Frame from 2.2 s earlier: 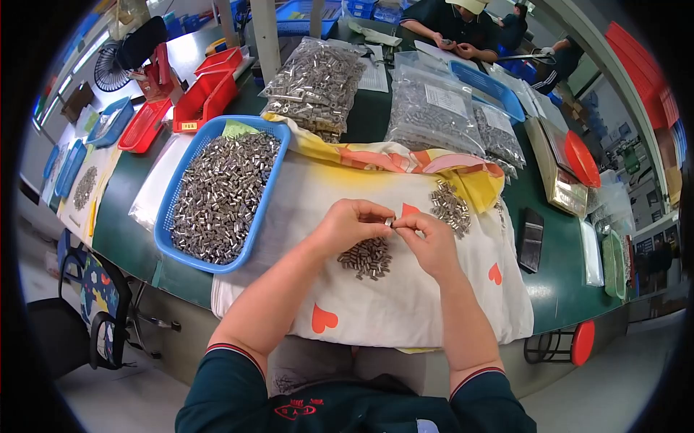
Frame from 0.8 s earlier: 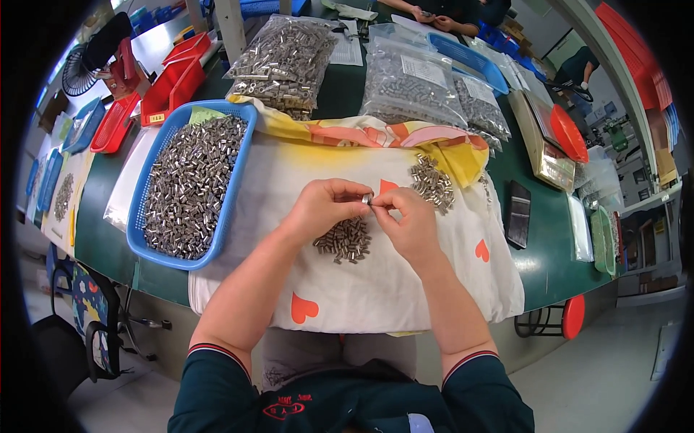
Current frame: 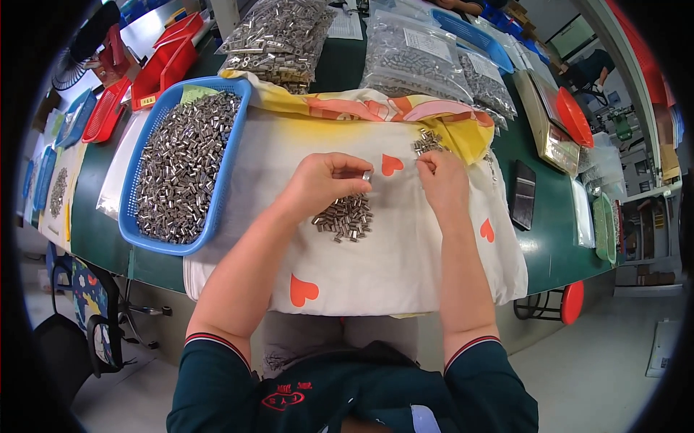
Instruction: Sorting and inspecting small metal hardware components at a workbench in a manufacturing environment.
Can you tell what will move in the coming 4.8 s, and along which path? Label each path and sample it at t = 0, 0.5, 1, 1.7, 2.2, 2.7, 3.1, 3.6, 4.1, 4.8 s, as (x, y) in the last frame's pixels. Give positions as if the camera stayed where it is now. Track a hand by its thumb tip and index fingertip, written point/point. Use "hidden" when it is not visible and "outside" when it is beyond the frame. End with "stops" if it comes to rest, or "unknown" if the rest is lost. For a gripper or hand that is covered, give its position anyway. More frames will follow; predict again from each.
round metal ring gauge: (368, 175) (365, 174) (368, 179) (353, 181) (350, 179) (342, 167) (340, 171) (363, 174) stops
small metal sleeve: hidden (392, 170) (374, 182) hidden hidden hidden hidden hidden hidden hidden
left hand: (365, 186)/(369, 172) (365, 184)/(368, 169) (367, 187)/(367, 173) (347, 188)/(355, 171) (343, 186)/(351, 169) (336, 175)/(343, 157) (335, 179)/(344, 160) (359, 179)/(363, 165) (360, 183)/(365, 168) (358, 183)/(361, 171)
right hand: (424, 163)/(426, 160) (400, 174)/(401, 173) (380, 189)/(382, 187) (417, 143)/(417, 134) (410, 154)/(410, 151) (374, 163)/(371, 157) (364, 185)/(364, 179) (377, 184)/(375, 177) (379, 185)/(379, 180) (417, 163)/(419, 157)

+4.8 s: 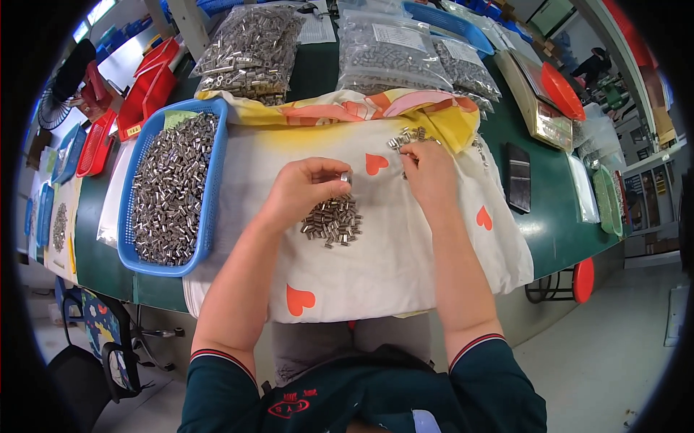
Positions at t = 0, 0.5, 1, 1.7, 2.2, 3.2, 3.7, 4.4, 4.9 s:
small metal sleeve: hidden hidden hidden hidden hidden hidden (365, 167) (358, 179) hidden
left hand: (345, 185)/(347, 172) (336, 181)/(339, 167) (336, 183)/(340, 167) (345, 183)/(347, 168) (338, 161)/(344, 152) (347, 175)/(353, 164) (348, 178)/(350, 161) (354, 186)/(356, 170) (349, 188)/(351, 171)
right hand: (405, 158)/(406, 151) (399, 150)/(401, 150) (357, 184)/(355, 178) (391, 160)/(392, 153) (402, 150)/(402, 149) (393, 154)/(397, 149) (373, 167)/(370, 162) (365, 184)/(363, 176) (415, 149)/(415, 144)

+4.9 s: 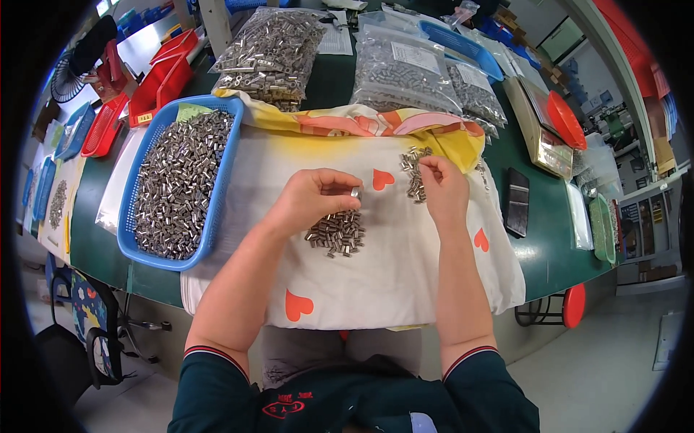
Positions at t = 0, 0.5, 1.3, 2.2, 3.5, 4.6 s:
right hand: (419, 169)/(420, 164) (403, 178)/(404, 174) (370, 199)/(371, 193) (402, 178)/(401, 173) (405, 152)/(410, 149) (373, 203)/(375, 198)

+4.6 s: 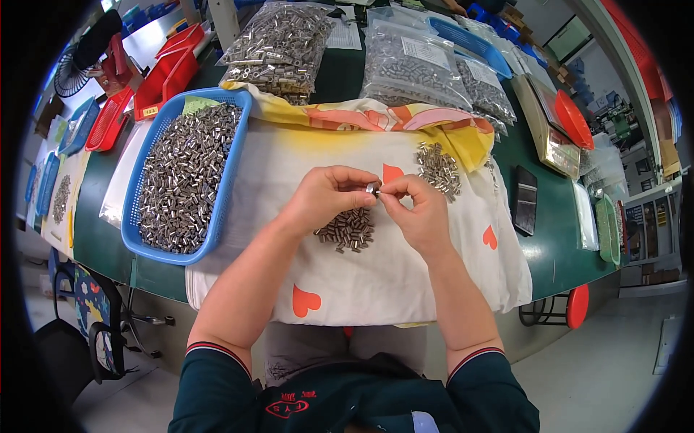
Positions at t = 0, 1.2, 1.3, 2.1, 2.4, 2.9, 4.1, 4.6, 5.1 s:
round metal ring gauge: (372, 188) (356, 185) (357, 183) (364, 181) (370, 189) (364, 190) (376, 194) (366, 187) (371, 193)
small metal sleeve: hidden hidden hidden (374, 184) (376, 192) (418, 170) hidden hidden hidden
left hand: (370, 198)/(374, 181) (358, 195)/(360, 180) (357, 194)/(361, 179) (361, 184)/(366, 167) (369, 200)/(372, 181) (366, 201)/(366, 184) (375, 203)/(375, 187) (362, 198)/(365, 181) (366, 202)/(370, 186)
right hand: (384, 197)/(386, 192) (417, 184)/(417, 177) (431, 184)/(432, 177) (385, 190)/(384, 185) (383, 198)/(383, 192) (416, 178)/(416, 172) (385, 203)/(387, 195) (432, 169)/(433, 166) (418, 176)/(420, 175)

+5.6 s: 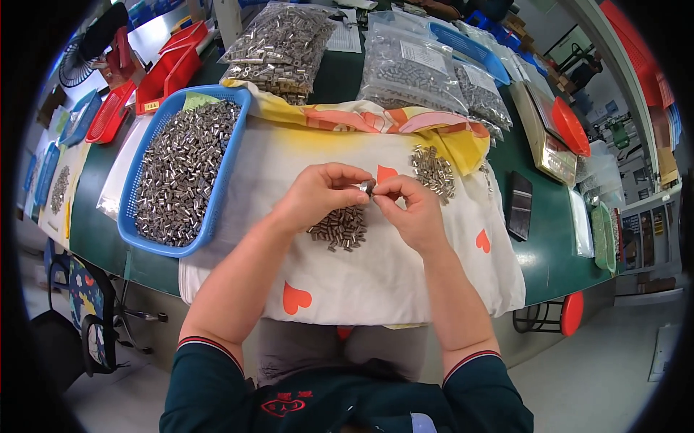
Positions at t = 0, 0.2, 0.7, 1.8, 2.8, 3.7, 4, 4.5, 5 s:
right hand: (379, 199)/(379, 192) (379, 201)/(379, 193) (376, 201)/(374, 192) (414, 183)/(415, 182) (379, 199)/(380, 193) (416, 184)/(416, 184) (387, 193)/(386, 188) (375, 201)/(375, 194) (420, 178)/(424, 173)

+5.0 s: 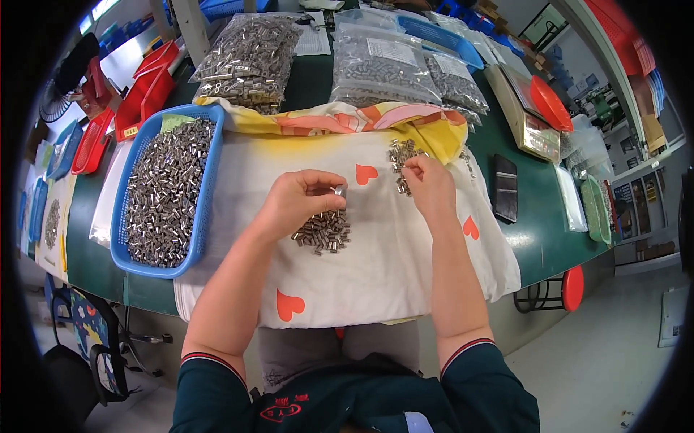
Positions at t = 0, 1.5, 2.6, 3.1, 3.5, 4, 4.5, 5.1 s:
small metal sleeve: hidden hidden hidden hidden hidden (352, 179) (343, 193) hidden
left hand: (339, 201)/(341, 187) (348, 205)/(349, 188) (337, 204)/(341, 189) (340, 203)/(342, 191) (334, 198)/(336, 185) (332, 190)/(335, 171) (340, 199)/(343, 183) (334, 199)/(338, 185)
right hand: (400, 173)/(404, 168) (359, 205)/(360, 198) (406, 168)/(405, 164) (385, 133)/(387, 132) (382, 132)/(382, 132) (360, 183)/(360, 176) (352, 199)/(355, 191) (391, 155)/(392, 151)

